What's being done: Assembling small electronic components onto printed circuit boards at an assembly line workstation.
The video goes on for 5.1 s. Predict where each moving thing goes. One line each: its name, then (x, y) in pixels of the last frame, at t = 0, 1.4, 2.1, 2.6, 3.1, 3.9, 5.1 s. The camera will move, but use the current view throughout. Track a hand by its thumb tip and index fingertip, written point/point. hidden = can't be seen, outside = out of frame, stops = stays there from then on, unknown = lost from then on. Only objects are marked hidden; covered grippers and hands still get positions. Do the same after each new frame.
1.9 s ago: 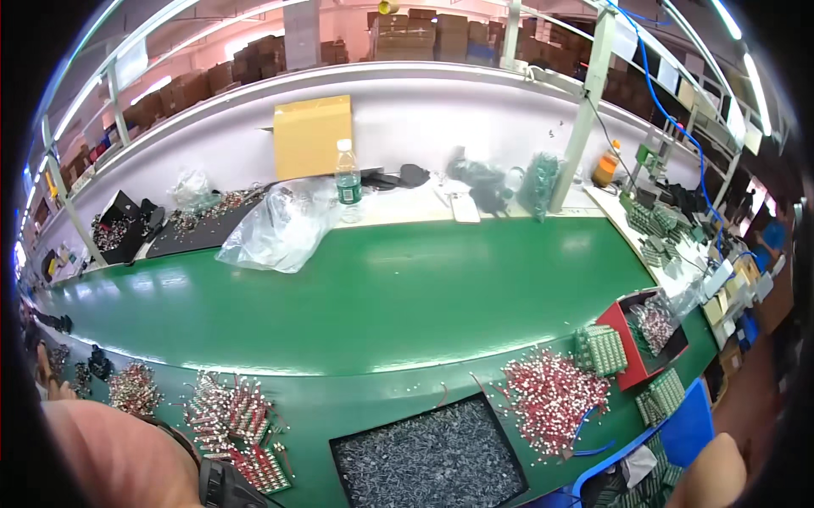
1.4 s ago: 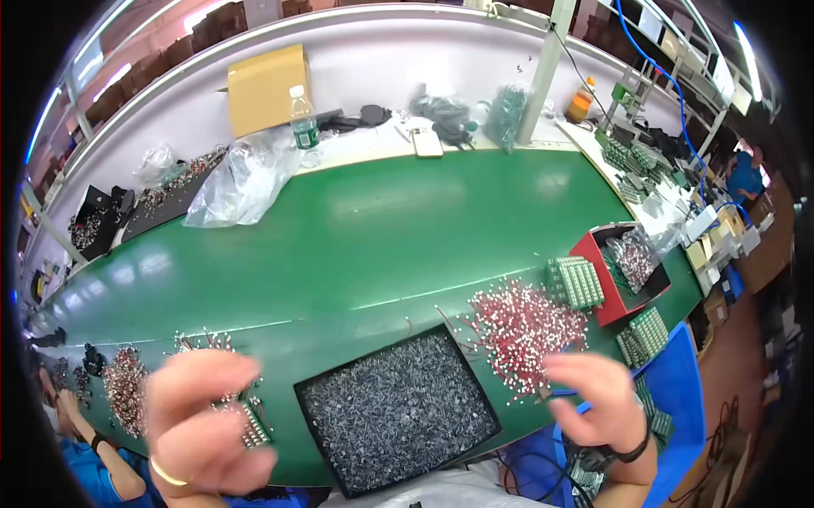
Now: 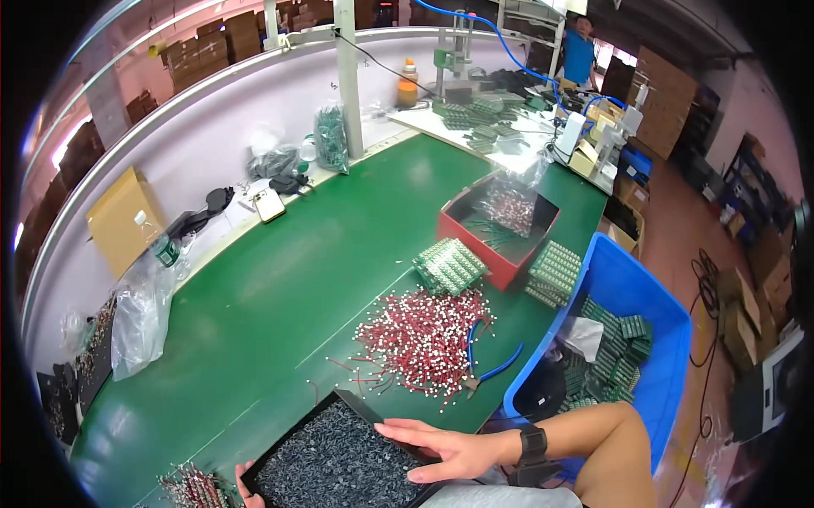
black box of small dark parts: (337, 461) (246, 227) (224, 225) (229, 231) stops
green circuit board panel: (452, 265) (452, 265) (452, 265) (448, 262) (444, 260) (295, 452) (286, 437)
red wire with white connector: hidden hidden hidden (332, 397) (332, 397) (332, 397) (335, 419)
left hand: (260, 496)/(252, 463) (276, 393)/(275, 393) (279, 394)/(279, 396) (274, 404)/(273, 403) (272, 408)/(271, 407) (305, 463)/(278, 411) (269, 448)/(283, 392)
right hand: (413, 478)/(383, 420) (258, 244)/(264, 250) (218, 237)/(227, 247) (360, 292)/(352, 262) (447, 281)/(463, 241) (323, 476)/(277, 417) (336, 418)/(331, 415)

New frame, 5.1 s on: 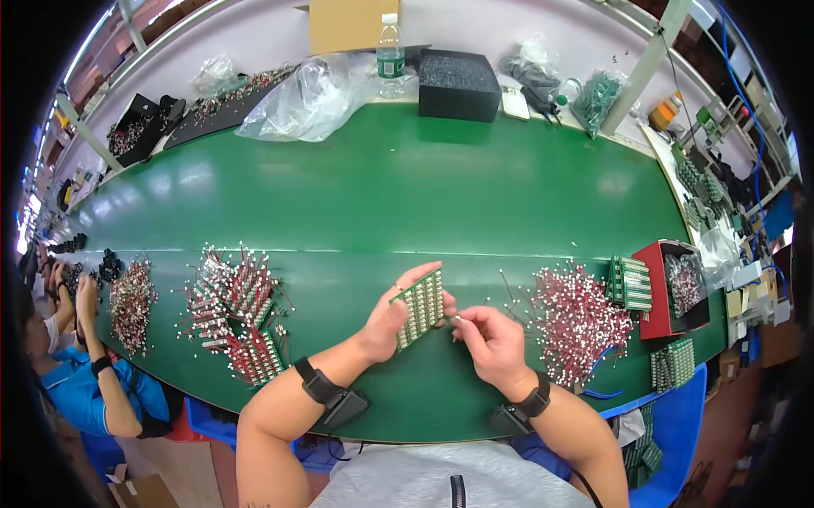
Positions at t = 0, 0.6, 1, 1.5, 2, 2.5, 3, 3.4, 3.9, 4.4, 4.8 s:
green circuit board panel: (418, 307) (421, 312) (412, 326) (426, 342) (438, 356) (424, 359) stops
red wire with white connector: (454, 321) (483, 307) (501, 309) (457, 326) (453, 335) (461, 333) (460, 335) (458, 336) (455, 337) stops
left hand: (402, 307)/(438, 264) (401, 308)/(440, 267) (382, 316)/(427, 278) (414, 349)/(441, 296) (432, 378)/(440, 297) (411, 328)/(446, 314) (419, 332)/(451, 320) (424, 341)/(455, 324) (424, 335)/(455, 324) (427, 350)/(455, 325) (433, 363)/(457, 327)
right hand: (462, 322)/(461, 317) (492, 298)/(491, 294) (502, 293)/(500, 290) (460, 330)/(460, 326) (454, 337)/(453, 331) (463, 332)/(466, 330) (461, 334)/(462, 335) (460, 336)/(461, 336) (459, 338)/(460, 331) (461, 339)/(464, 340) (461, 341)/(462, 346)

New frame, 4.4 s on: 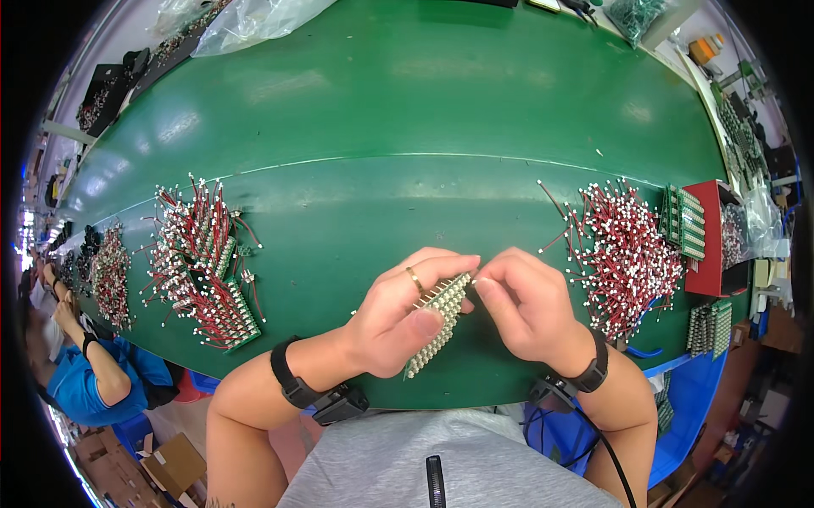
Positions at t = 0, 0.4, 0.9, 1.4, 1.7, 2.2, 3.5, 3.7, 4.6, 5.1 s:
red wire with white connector: (476, 279) (478, 282) (480, 288) (481, 298) (486, 298) (495, 283) (474, 262) stops
red wire with white connector: (551, 197) (551, 197) (551, 197) (551, 197) (551, 197) hidden (479, 279) stops
left hand: (435, 313)/(475, 261) (444, 329)/(479, 264) (450, 345)/(480, 268) (441, 326)/(477, 260) (456, 335)/(485, 265) (430, 291)/(477, 256) (453, 321)/(466, 247) (456, 325)/(464, 258) (446, 317)/(465, 261) (446, 315)/(465, 260)
right hand: (483, 281)/(487, 282) (483, 284)/(485, 291) (482, 291)/(488, 298) (484, 291)/(480, 286) (484, 293)/(481, 290) (535, 220)/(542, 188) (490, 284)/(492, 276) stops

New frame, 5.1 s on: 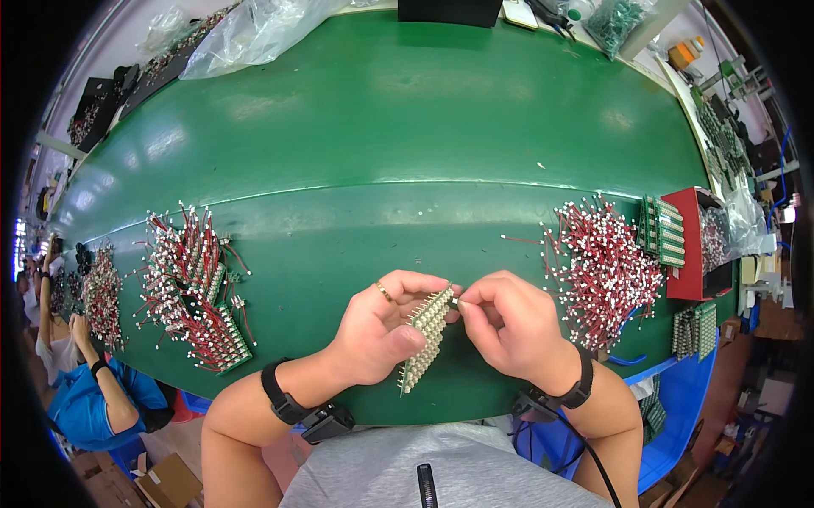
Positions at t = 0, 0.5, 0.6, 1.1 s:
right hand: (464, 306)/(472, 300) (463, 304)/(470, 298) (461, 305)/(469, 299) (475, 283)/(482, 274)

